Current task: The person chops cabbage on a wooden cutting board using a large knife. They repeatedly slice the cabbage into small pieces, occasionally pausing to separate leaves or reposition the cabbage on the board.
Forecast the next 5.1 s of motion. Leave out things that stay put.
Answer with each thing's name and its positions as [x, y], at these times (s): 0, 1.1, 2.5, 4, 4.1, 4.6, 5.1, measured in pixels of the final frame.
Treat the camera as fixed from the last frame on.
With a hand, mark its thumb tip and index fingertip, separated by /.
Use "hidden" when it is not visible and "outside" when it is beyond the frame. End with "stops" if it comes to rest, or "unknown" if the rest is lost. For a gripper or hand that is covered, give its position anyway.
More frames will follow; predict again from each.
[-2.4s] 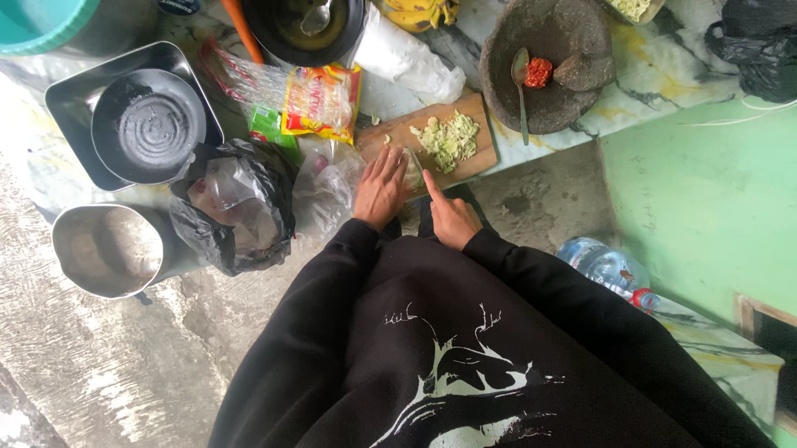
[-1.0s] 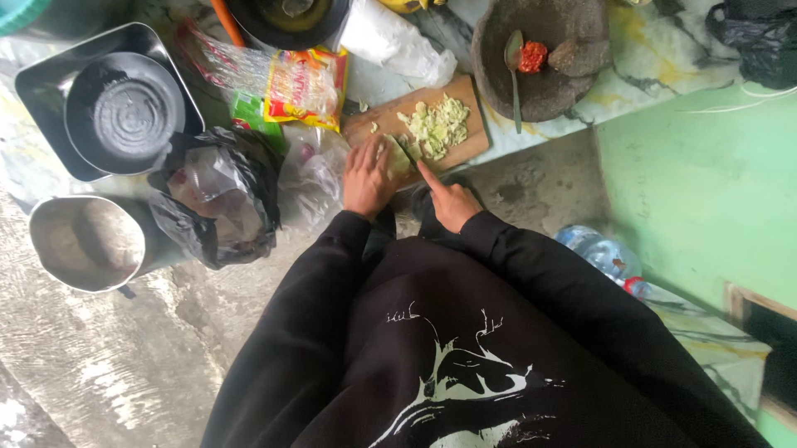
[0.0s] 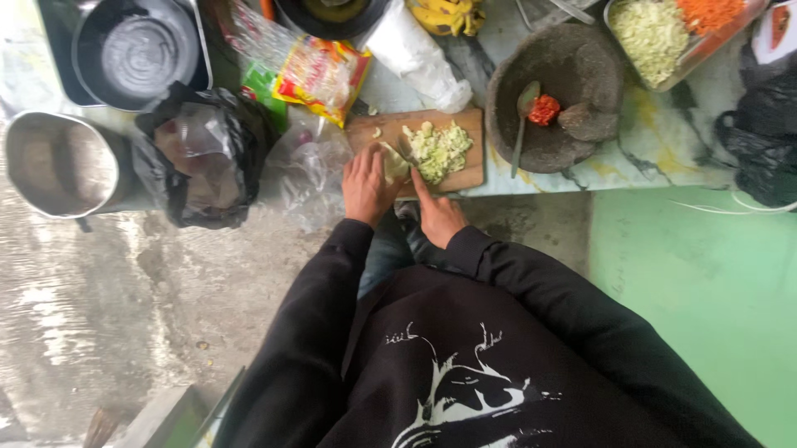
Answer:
kitchen knife: [410, 163] [413, 166] [407, 157] [435, 173] stops
left hand: [403, 176]/[385, 150] [401, 188]/[391, 153] [399, 184]/[391, 149] [391, 186]/[378, 145] [391, 188]/[379, 148] [381, 174]/[376, 147] [401, 183]/[388, 142]
right hand: [424, 205]/[420, 166] [424, 207]/[423, 166] [421, 196]/[414, 157] [447, 213]/[450, 173] [445, 212]/[446, 172] stops

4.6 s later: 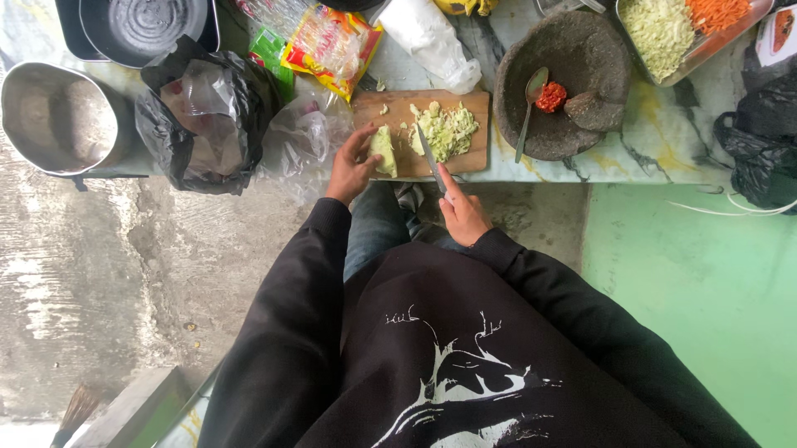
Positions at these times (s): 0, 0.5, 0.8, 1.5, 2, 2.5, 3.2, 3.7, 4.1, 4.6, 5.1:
kitchen knife: [431, 159] [429, 160] [418, 167] [459, 166] [473, 167] [476, 170] [473, 169] [412, 157] [406, 156] stops
cabbage wedge: [382, 151] [399, 149] [398, 151] [377, 141] [377, 141] [377, 141] [377, 141] [391, 156] stops
left hand: [378, 159]/[375, 132] [400, 167]/[388, 124] [400, 167]/[395, 134] [433, 143]/[421, 133] [441, 147]/[436, 128] [429, 127]/[434, 124] [431, 140]/[447, 113] [398, 168]/[396, 151] [394, 169]/[392, 148] stops
right hand: [441, 200]/[445, 159] [438, 200]/[441, 160] [428, 204]/[426, 163] [459, 203]/[469, 163] [469, 204]/[483, 166] [472, 206]/[486, 167] [471, 203]/[482, 167] [422, 202]/[426, 163] [416, 200]/[419, 157] [415, 203]/[417, 161] [410, 198]/[409, 153]

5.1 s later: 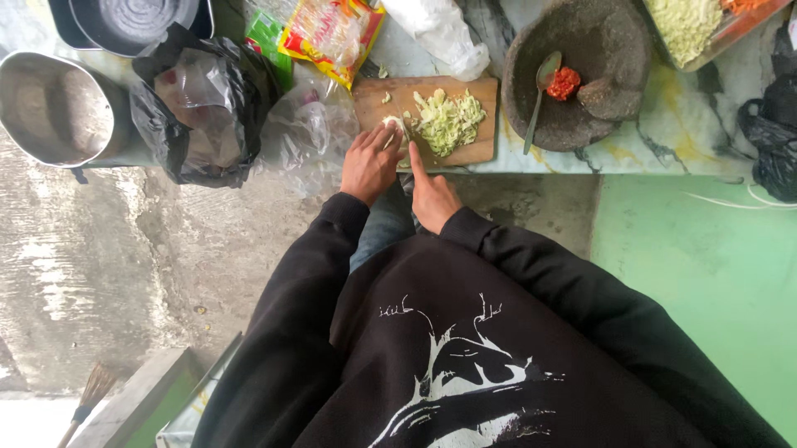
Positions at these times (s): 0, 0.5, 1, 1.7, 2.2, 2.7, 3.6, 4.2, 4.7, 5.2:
right hand: [417, 185]/[416, 138] [431, 196]/[432, 156] [429, 191]/[428, 147] [425, 194]/[431, 152] [417, 181]/[420, 140] [418, 178]/[420, 137] [426, 188]/[426, 146] [424, 190]/[426, 145] [421, 176]/[422, 135] [420, 178]/[420, 131]

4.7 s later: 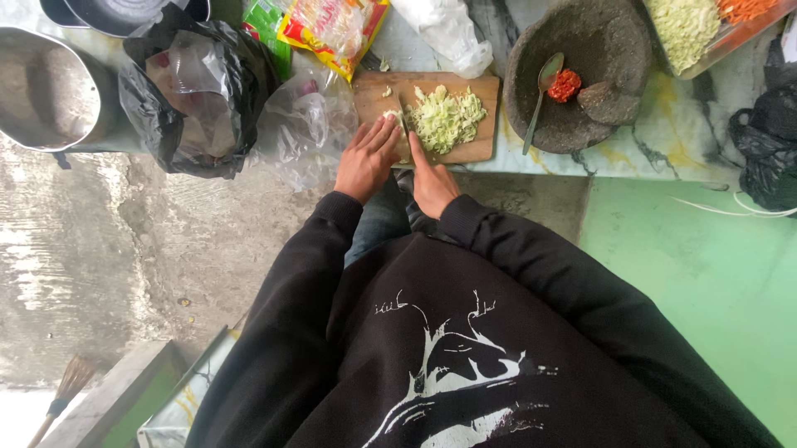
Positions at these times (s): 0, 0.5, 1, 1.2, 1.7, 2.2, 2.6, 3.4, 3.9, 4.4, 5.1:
kitchen knife: [407, 129] [410, 134] [409, 131] [408, 136] [410, 128] [413, 138] [409, 133] [415, 144] [411, 138] [414, 139] [411, 129]
right hand: [416, 171]/[419, 130] [416, 172]/[419, 125] [421, 176]/[422, 135] [420, 182]/[421, 142] [416, 169]/[417, 124] [420, 182]/[422, 139] [417, 175]/[420, 129] [428, 198]/[428, 156] [421, 180]/[422, 138] [429, 189]/[431, 145] [423, 175]/[418, 136]

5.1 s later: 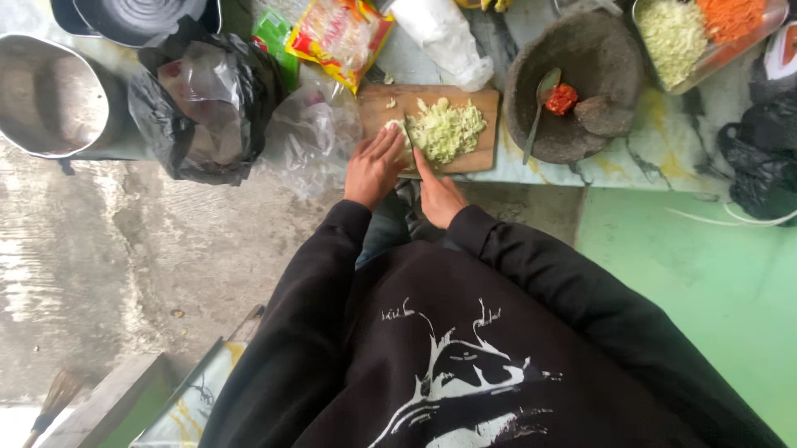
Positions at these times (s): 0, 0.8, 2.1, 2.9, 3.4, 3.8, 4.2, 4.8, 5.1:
kitchen knife: [411, 142] [403, 126] [415, 136] [413, 132] [415, 130] [416, 145] [416, 135] stops
right hand: [421, 186]/[418, 148] [416, 170]/[412, 126] [435, 176]/[425, 136] [434, 169]/[422, 131] [431, 167]/[423, 124] [427, 171]/[420, 134] [430, 176]/[427, 129] [432, 184]/[423, 137] [428, 182]/[422, 138]

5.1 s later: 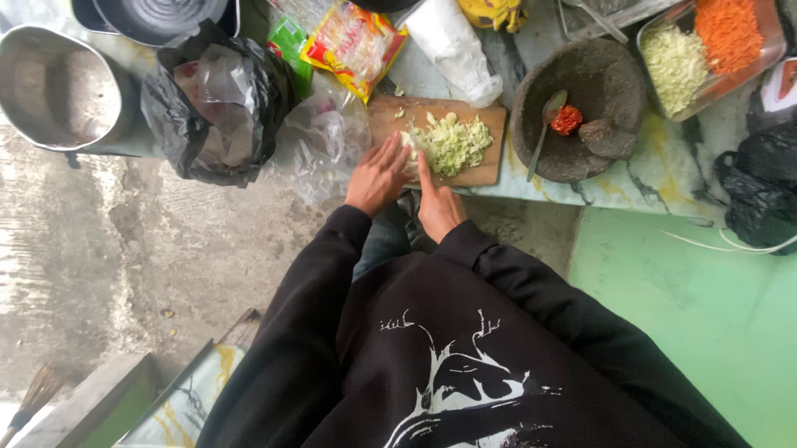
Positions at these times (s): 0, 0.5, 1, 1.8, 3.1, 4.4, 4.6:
kitchen knife: [417, 151] [415, 151] [416, 151] [413, 159] [415, 154] [489, 166] [492, 162]
left hand: [407, 174]/[407, 142] [407, 172]/[404, 140] [407, 169]/[402, 136] [404, 172]/[401, 140] [405, 171]/[400, 138] [433, 130]/[444, 109] [426, 138]/[436, 113]
right hand: [431, 194]/[428, 150] [428, 202]/[425, 156] [427, 192]/[425, 147] [428, 206]/[424, 161] [424, 190]/[425, 148] [484, 201]/[501, 165] [487, 199]/[504, 164]

